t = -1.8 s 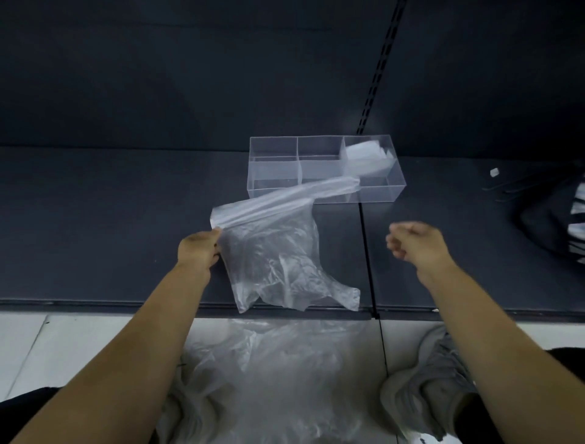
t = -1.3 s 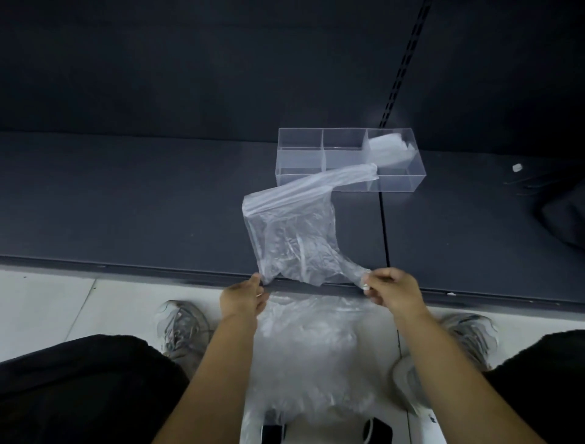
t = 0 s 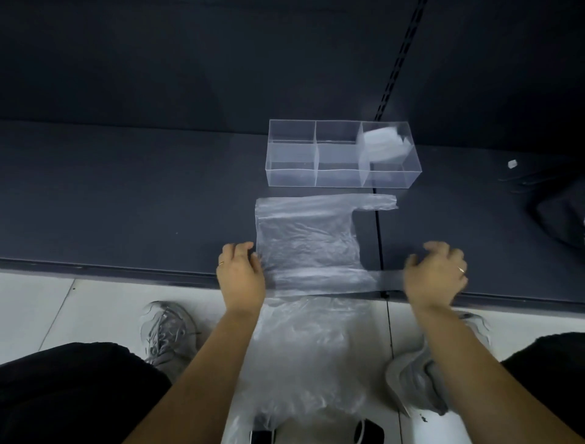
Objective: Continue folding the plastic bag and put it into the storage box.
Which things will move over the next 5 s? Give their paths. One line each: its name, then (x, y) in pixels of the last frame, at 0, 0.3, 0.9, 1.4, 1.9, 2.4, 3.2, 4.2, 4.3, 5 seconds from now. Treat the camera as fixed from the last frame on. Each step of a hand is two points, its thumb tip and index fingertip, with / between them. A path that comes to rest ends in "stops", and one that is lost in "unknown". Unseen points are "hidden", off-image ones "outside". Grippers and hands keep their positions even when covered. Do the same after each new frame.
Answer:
translucent plastic bag: (308, 244) (324, 238) (310, 243) (302, 243) (297, 240) (301, 229) (299, 225) (298, 223) (298, 223) (312, 242)
left hand: (250, 256)/(247, 246) (277, 228)/(268, 201) (288, 233)/(273, 204) (265, 302)/(270, 275) (260, 267)/(262, 266) (245, 220)/(246, 221) (282, 234)/(274, 206) (304, 252)/(292, 212) (310, 264)/(301, 224) (298, 290)/(306, 280)
right hand: (416, 259)/(427, 248) (281, 222)/(285, 200) (375, 222)/(395, 203) (328, 297)/(344, 262) (380, 286)/(377, 284) (392, 226)/(388, 234) (383, 211)/(386, 217) (337, 250)/(342, 236) (338, 260)/(340, 252) (332, 278)/(334, 234)

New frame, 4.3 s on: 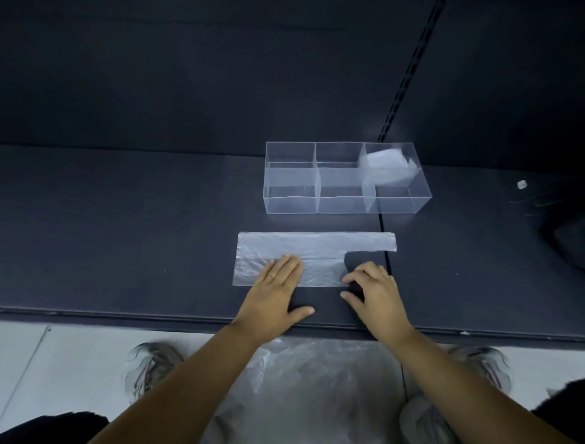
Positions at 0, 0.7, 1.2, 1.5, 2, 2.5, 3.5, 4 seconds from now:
translucent plastic bag: (300, 255) (316, 279) (314, 279) (313, 276) (314, 276) (322, 274) (318, 284) (317, 277)
left hand: (315, 305)/(304, 257) (302, 333)/(311, 323) (261, 283)/(261, 284) (239, 273)/(247, 265) (320, 307)/(300, 269) (321, 308)/(301, 268) (382, 334)/(354, 271) (333, 265)/(350, 263)
right hand: (345, 297)/(347, 287) (341, 322)/(341, 270) (356, 271)/(356, 276) (352, 264)/(355, 271) (320, 275)/(312, 255) (388, 257)/(389, 236) (408, 310)/(407, 302) (358, 257)/(344, 274)

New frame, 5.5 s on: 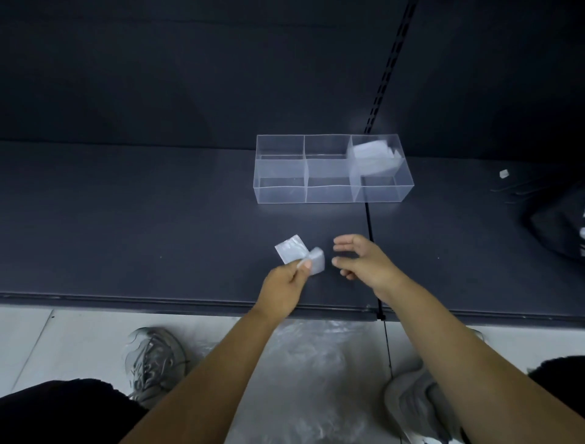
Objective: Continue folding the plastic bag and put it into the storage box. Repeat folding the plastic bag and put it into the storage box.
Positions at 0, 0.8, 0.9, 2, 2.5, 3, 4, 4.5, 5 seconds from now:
translucent plastic bag: (299, 254) (301, 256) (301, 254) (291, 261) (290, 262) (332, 222) (373, 145) (371, 153) (371, 153)
left hand: (307, 261)/(312, 266) (288, 252)/(293, 241) (298, 261)/(301, 243) (306, 272)/(271, 237) (304, 276)/(274, 240) (335, 217)/(333, 209) (320, 230)/(307, 197) (273, 293)/(255, 260) (271, 290)/(256, 261)
right hand: (333, 259)/(333, 244) (309, 263)/(314, 256) (307, 262)/(312, 256) (302, 258)/(307, 258) (297, 267)/(302, 266) (336, 227)/(338, 221) (380, 150)/(402, 140) (274, 397)/(291, 373) (291, 343)/(290, 352)

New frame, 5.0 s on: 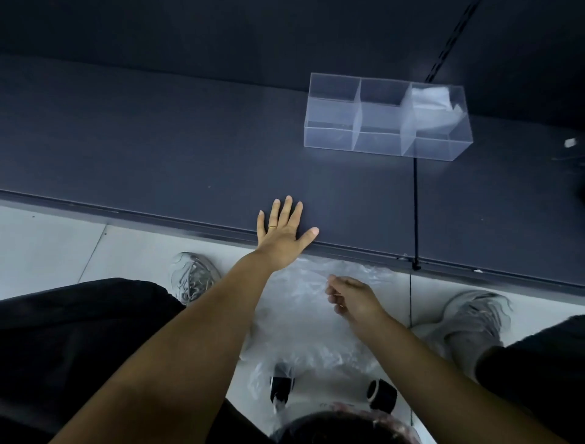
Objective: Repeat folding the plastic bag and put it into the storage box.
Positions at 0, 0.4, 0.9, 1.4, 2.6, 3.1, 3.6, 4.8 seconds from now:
translucent plastic bag: (315, 298) (334, 285) (384, 238) (401, 223) (385, 246) (414, 260) (383, 257) (387, 281)
left hand: (313, 229)/(298, 202) (344, 224)/(338, 222) (346, 210)/(349, 218) (372, 167)/(367, 180) (363, 222)/(352, 231) (362, 204)/(347, 225) (320, 181)/(307, 203) (399, 212)/(391, 212)
right hand: (327, 278)/(326, 285) (377, 250)/(381, 256) (472, 216)/(463, 222) (434, 229)/(418, 239) (452, 235)/(490, 218) (494, 213)/(471, 231) (449, 226)/(448, 238) (398, 223)/(378, 242)

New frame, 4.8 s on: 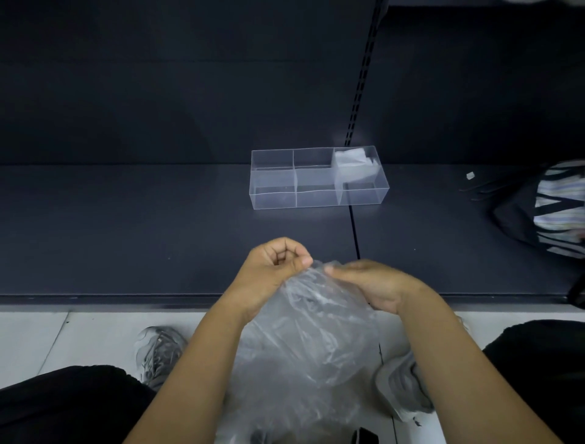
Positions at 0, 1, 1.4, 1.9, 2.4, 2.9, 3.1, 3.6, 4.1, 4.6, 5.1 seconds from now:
translucent plastic bag: (320, 320) (293, 283) (269, 268) (282, 243) (280, 248) (283, 250) (290, 243) (302, 248) stops
left hand: (314, 258)/(309, 259) (257, 218)/(258, 218) (227, 219)/(227, 220) (234, 201)/(236, 206) (242, 263)/(255, 273) (262, 271)/(260, 280) (246, 264)/(246, 278) (261, 270)/(256, 288) (258, 266)/(264, 264) (296, 305)/(283, 282) (289, 241)/(277, 218)
right hand: (320, 267)/(315, 285) (342, 279)/(338, 275) (353, 265)/(347, 265) (377, 198)/(385, 189) (330, 268)/(334, 277) (354, 265)/(353, 272) (385, 259)/(384, 266) (393, 266)/(391, 277) (351, 253)/(354, 237) (314, 242)/(329, 223) (300, 237)/(309, 215)

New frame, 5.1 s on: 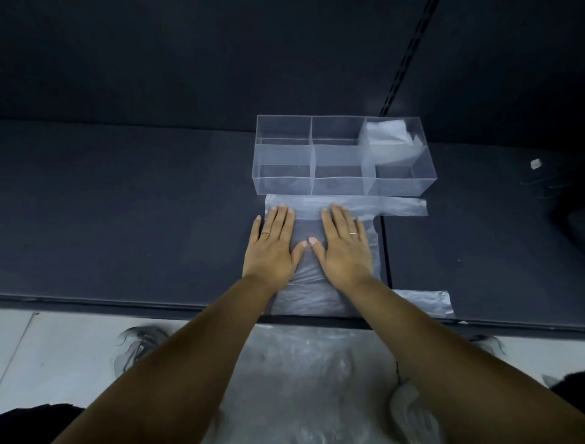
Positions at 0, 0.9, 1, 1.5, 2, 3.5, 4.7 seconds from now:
translucent plastic bag: (315, 254) (308, 269) (306, 269) (306, 246) (307, 235) (308, 236) (310, 253)
left hand: (302, 240)/(288, 208) (239, 325)/(263, 309) (244, 321)/(258, 315) (235, 242)/(236, 245) (248, 210)/(245, 220) (314, 272)/(305, 231) (248, 255)/(248, 268)
right hand: (315, 235)/(328, 206) (331, 332)/(332, 318) (351, 322)/(351, 323) (404, 240)/(404, 249) (400, 211)/(406, 233) (352, 263)/(353, 264) (345, 241)/(352, 251)

